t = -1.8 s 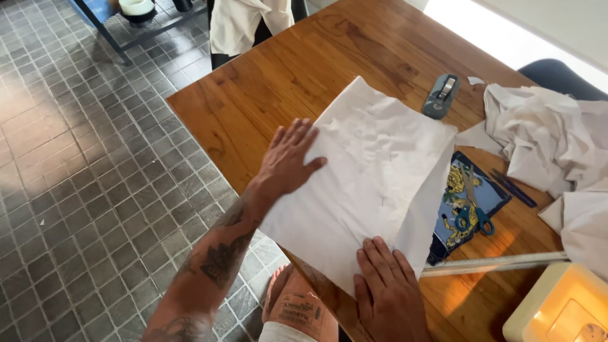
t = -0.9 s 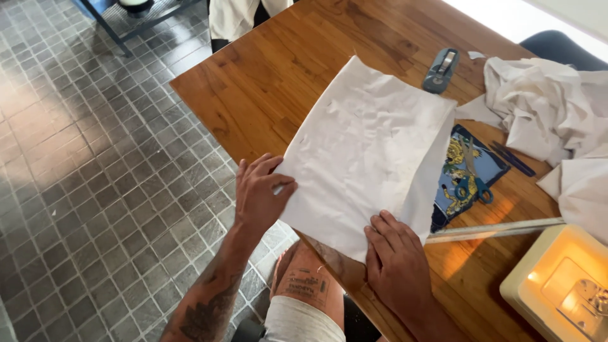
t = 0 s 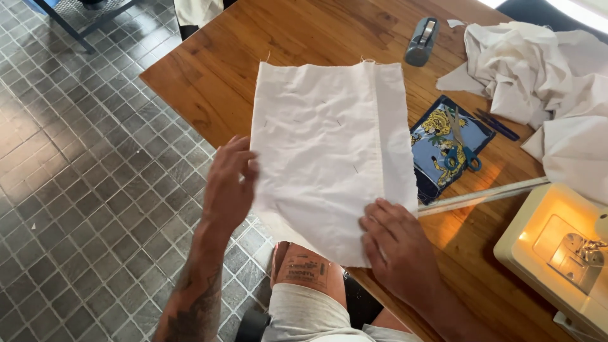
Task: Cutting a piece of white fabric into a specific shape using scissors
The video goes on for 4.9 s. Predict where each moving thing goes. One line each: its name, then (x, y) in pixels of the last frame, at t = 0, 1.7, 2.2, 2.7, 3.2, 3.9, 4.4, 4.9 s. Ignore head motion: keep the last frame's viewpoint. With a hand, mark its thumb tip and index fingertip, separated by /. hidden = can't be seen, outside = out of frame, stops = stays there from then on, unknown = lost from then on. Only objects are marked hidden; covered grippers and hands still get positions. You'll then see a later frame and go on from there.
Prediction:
large pinned white fabric panel: (331, 160) (336, 136) stops
narrow curved white fabric piece: hidden outside outside outside (357, 165) (396, 191) (380, 199) (373, 211)
left hand: (254, 166)/(258, 156) outside unknown

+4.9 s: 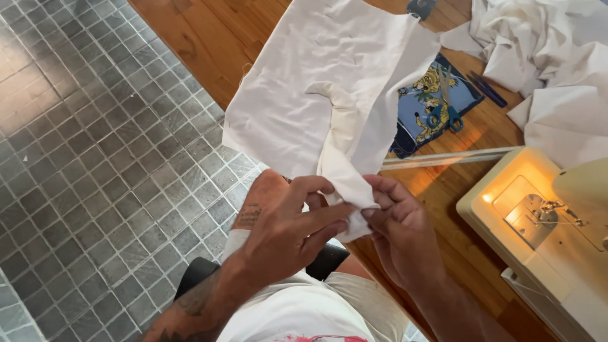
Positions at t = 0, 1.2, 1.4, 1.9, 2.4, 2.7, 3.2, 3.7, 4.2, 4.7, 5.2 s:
narrow curved white fabric piece: (340, 157) (348, 158) (349, 158) (342, 163) (337, 171) (347, 181) (365, 161) (354, 125) (248, 5) outside outside
left hand: (340, 221)/(350, 206) (348, 172)/(356, 189) (344, 170)/(355, 181) (342, 197)/(349, 200) (340, 255)/(352, 250) (357, 266)/(355, 267) (350, 251)/(349, 259) (320, 225)/(331, 217) (227, 81)/(231, 67) (237, 52)/(247, 23) (221, 46)/(224, 14)
right hand: (363, 209)/(364, 180) (392, 171)/(379, 184) (396, 175)/(384, 183) (360, 218)/(367, 222) (367, 214)/(365, 227) (330, 106)/(337, 101) (416, 86)/(418, 72) (398, 40)/(393, 24) outside outside (423, 130)/(427, 122)

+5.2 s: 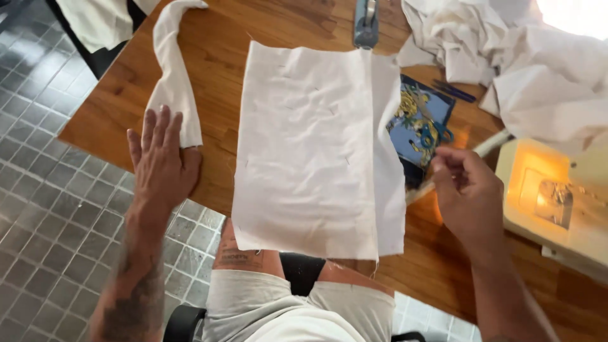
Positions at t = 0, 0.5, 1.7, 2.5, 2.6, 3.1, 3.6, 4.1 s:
large pinned white fabric panel: (318, 152) (311, 132) (280, 101) (271, 96) (270, 99) (267, 99) (271, 101) (256, 107)
narrow curved white fabric piece: (174, 81) (160, 70) stops
teal-handled scissors: (425, 122) (425, 122) (425, 122) (437, 118) (444, 117) (438, 122) (433, 123) (440, 123)
left hand: (196, 148)/(184, 114) (289, 145)/(275, 101) (285, 91)/(263, 40) (223, 179)/(214, 181) (219, 180)/(206, 181) (221, 184)/(211, 183) (215, 187)/(207, 170) (241, 197)/(253, 203)
right hand: (441, 159)/(438, 148) (430, 136)/(437, 125) (468, 105)/(460, 108) (446, 144)/(445, 126) (449, 141)/(449, 124) (448, 157)/(444, 141) (434, 154)/(439, 134) (438, 143)/(452, 126)

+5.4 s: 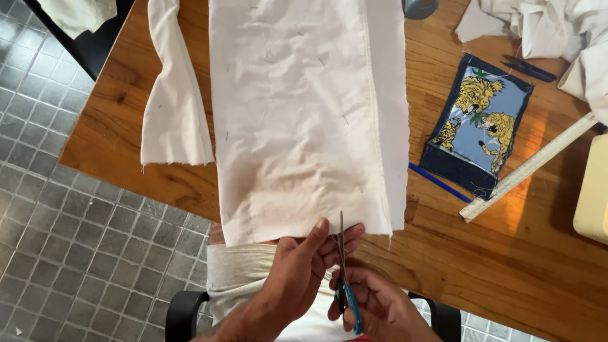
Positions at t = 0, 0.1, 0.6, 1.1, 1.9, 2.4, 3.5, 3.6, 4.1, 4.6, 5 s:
large pinned white fabric panel: (309, 109) (308, 107) (307, 110) (310, 114) (313, 125) (313, 131) (314, 138) (315, 138) (317, 133) (324, 108) (316, 118)
teal-handled scissors: (344, 274) (342, 266) (339, 263) (340, 262) (344, 256) (346, 247) (347, 232) (346, 231) (354, 244) (343, 235) (325, 240)
left hand: (325, 219)/(336, 243) (325, 220)/(340, 247) (329, 222)/(350, 252) (329, 228)/(353, 252) (329, 243)/(339, 269) (328, 252)/(341, 258) (320, 258)/(338, 252) (317, 259)/(335, 254) (259, 211)/(231, 224) (276, 146)/(272, 132) (306, 180)/(308, 175)
right hand: (346, 309)/(333, 277) (343, 305)/(331, 270) (340, 298)/(330, 268) (343, 297)/(329, 268) (349, 287)/(331, 260) (356, 281)/(336, 254) (360, 264)/(342, 238) (358, 263)/(342, 236) (365, 278)/(350, 251) (352, 268)/(340, 240) (321, 274)/(316, 243)

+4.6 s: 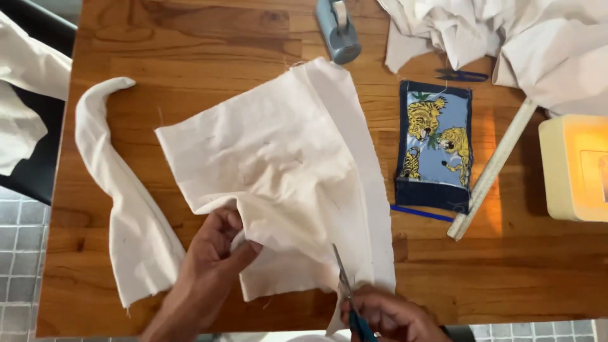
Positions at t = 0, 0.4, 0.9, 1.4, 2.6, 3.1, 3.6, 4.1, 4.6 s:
large pinned white fabric panel: (290, 185) (286, 202) (280, 194) (272, 188) stops
teal-handled scissors: (350, 299) (335, 317) (320, 311) (310, 312) (311, 281) (309, 288) stops
left hand: (257, 243)/(248, 226) (298, 276)/(297, 253) (296, 278)/(290, 248) (288, 276)/(281, 256) (289, 240)/(282, 217) (289, 256)/(281, 233) (289, 263)/(281, 242) (285, 255)/(274, 232) (286, 255)/(276, 230)
right hand: (370, 336)/(349, 303) outside/(327, 321) outside/(310, 317) outside/(301, 323) (319, 325)/(305, 285) (317, 331)/(303, 293) stops

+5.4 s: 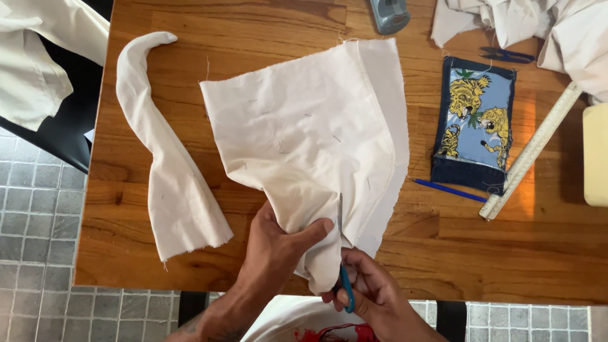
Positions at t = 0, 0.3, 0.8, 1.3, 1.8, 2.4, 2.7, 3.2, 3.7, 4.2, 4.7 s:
large pinned white fabric panel: (313, 152) (318, 153) (316, 153) (312, 158) (312, 160) (313, 163) (313, 164) (315, 163) (309, 169) (309, 170) (309, 175)
left hand: (328, 222)/(312, 205) (328, 212)/(326, 207) (315, 205)/(310, 187) (333, 219)/(318, 201) (337, 230)/(330, 216) (337, 234)/(329, 225) (334, 239)/(325, 228) (342, 213)/(326, 204) (332, 221)/(317, 214) (331, 221)/(321, 212) (331, 227)/(321, 212)
right hand: (340, 290)/(328, 259) (345, 294)/(338, 260) (345, 299)/(336, 269) (346, 300)/(337, 265) (346, 296)/(339, 266) (345, 296)/(337, 264) (343, 289)/(330, 259) (348, 296)/(342, 267) (342, 292)/(330, 259) (344, 291)/(334, 266) (344, 290)/(336, 270)

